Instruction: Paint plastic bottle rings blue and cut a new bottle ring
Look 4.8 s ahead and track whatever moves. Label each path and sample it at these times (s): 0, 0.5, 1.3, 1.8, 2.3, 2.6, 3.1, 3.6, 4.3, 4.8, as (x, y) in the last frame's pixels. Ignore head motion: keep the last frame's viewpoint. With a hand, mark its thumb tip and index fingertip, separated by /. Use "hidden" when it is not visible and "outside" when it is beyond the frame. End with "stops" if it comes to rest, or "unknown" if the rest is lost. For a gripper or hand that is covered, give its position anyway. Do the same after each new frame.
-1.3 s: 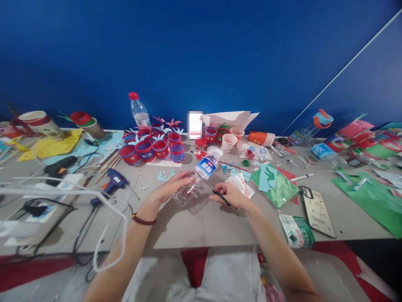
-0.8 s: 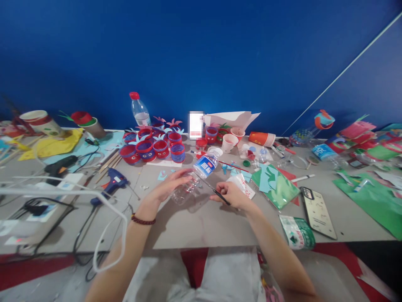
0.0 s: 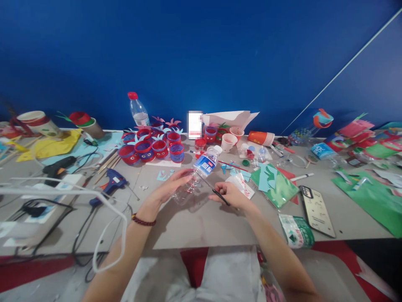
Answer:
left hand: (193, 176)/(195, 171) (195, 177)/(195, 171) (196, 178)/(195, 170) (196, 178)/(194, 169) (195, 178)/(193, 167) (197, 182)/(194, 168) (198, 182)/(192, 166) (194, 180)/(191, 168) (198, 183)/(192, 167) (198, 184)/(191, 169)

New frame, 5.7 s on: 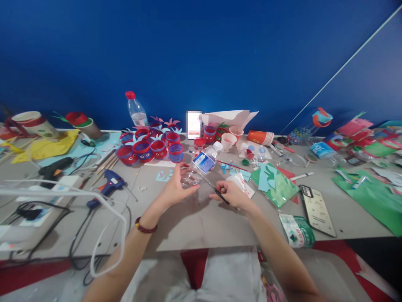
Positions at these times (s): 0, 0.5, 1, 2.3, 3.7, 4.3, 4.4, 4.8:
black-handled scissors: (216, 191) (216, 191) (216, 192) (221, 183) (226, 166) (218, 161) (218, 160) (219, 157)
clear plastic bottle body: (192, 178) (192, 178) (194, 179) (195, 185) (179, 173) (190, 183) (191, 183) (194, 183)
thin red paintbrush: (236, 166) (236, 166) (236, 166) (211, 180) hidden hidden hidden (216, 162)
left hand: (199, 186)/(190, 168) (199, 186)/(192, 161) (200, 188)/(194, 162) (202, 191)/(198, 166) (176, 163)/(176, 158) (197, 179)/(193, 165) (197, 180)/(193, 164) (200, 184)/(196, 167)
right hand: (208, 197)/(223, 194) (207, 198)/(223, 194) (208, 197)/(222, 195) (210, 187)/(217, 185) (228, 170)/(229, 165) (221, 165)/(222, 158) stops

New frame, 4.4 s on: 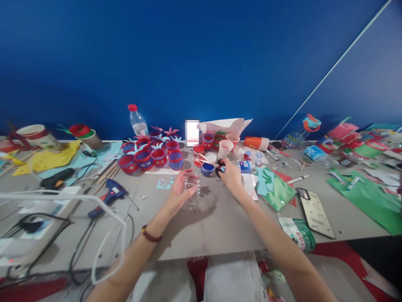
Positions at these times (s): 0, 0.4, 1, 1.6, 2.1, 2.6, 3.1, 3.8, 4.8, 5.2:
black-handled scissors: (217, 166) (218, 163) (236, 177) (233, 214) (213, 214) (210, 217) (210, 217) (210, 217) (224, 205) (214, 208)
clear plastic bottle body: (191, 190) (194, 189) (194, 193) (186, 182) (168, 228) (144, 252) (171, 219) (183, 201) (182, 207) (185, 207)
white tissue packet: (251, 186) (251, 186) (251, 186) (251, 186) (251, 186) (251, 186) (247, 194) (265, 193) stops
thin red paintbrush: hidden (215, 168) (226, 180) stops
left hand: (197, 186)/(193, 171) (200, 190)/(196, 174) (200, 189)/(197, 174) (190, 180)/(185, 169) (166, 219)/(161, 200) (139, 248)/(133, 233) (164, 214)/(164, 200) (190, 201)/(179, 185) (188, 202)/(176, 189) (191, 206)/(182, 191)
right hand: (220, 170)/(220, 164) (220, 169)/(219, 162) (233, 181)/(237, 174) (236, 219)/(235, 216) (219, 218)/(217, 216) (225, 213)/(225, 214) (244, 200)/(250, 190) (217, 215)/(213, 211) (227, 209)/(223, 210) (211, 215)/(216, 213)

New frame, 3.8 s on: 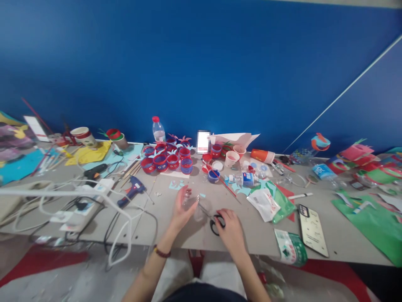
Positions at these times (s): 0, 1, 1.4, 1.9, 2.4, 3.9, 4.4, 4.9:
black-handled scissors: (212, 218) (225, 209) (216, 211) (215, 212) (215, 213) (217, 216) (218, 218) (220, 219)
clear plastic bottle body: (190, 201) (189, 206) (192, 207) (193, 208) (194, 208) (193, 214) stops
left hand: (196, 202)/(188, 187) (194, 203)/(185, 190) (197, 206)/(191, 193) (199, 210)/(195, 195) (199, 210)/(195, 196) (198, 220)/(195, 201) stops
right hand: (218, 218)/(216, 214) (228, 214)/(225, 214) (213, 216)/(218, 216) (211, 219)/(218, 218) (212, 217)/(220, 220) (216, 224)/(225, 226) (217, 224)/(225, 227) (219, 225)/(227, 228)

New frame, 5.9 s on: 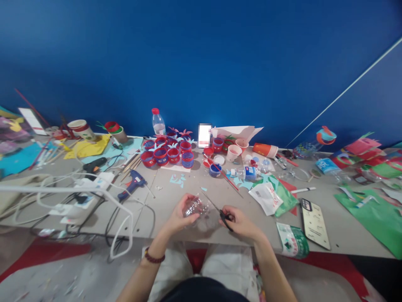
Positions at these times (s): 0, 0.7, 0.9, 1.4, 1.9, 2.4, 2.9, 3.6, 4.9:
black-handled scissors: (220, 213) (224, 212) (221, 211) (220, 213) (220, 213) (223, 209) (221, 214) (225, 205) (215, 217)
left hand: (199, 215)/(196, 202) (192, 204)/(198, 198) (192, 204)/(198, 197) (195, 209)/(192, 196) (198, 214)/(197, 199) (194, 208)/(193, 197) (199, 213)/(195, 203) (196, 208)/(194, 194) (196, 206)/(194, 197)
right hand: (218, 220)/(226, 220) (219, 215)/(227, 219) (218, 216)/(224, 221) (217, 216)/(223, 221) (216, 220)/(224, 221) (218, 213)/(225, 217) (217, 222)/(224, 222) (221, 208)/(224, 211) (210, 222)/(216, 228)

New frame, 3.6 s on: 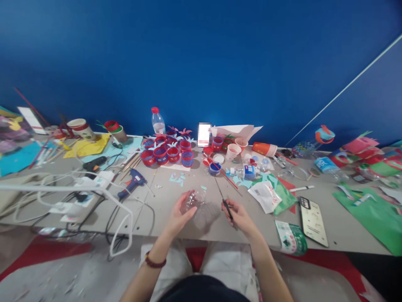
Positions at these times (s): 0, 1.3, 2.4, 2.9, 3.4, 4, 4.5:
black-handled scissors: (225, 203) (214, 215) (216, 215) (218, 214) stops
clear plastic bottle body: (193, 200) (195, 202) (195, 205) (198, 208) stops
left hand: (196, 206)/(194, 193) (196, 204)/(194, 195) (197, 208)/(194, 195) (201, 213)/(197, 197) (202, 217)/(197, 197) stops
right hand: (220, 206)/(223, 209) (210, 220)/(216, 225) (212, 221)/(221, 225) (214, 222)/(223, 224) (218, 220)/(228, 223) (216, 219)/(222, 223) (216, 219)/(224, 224)

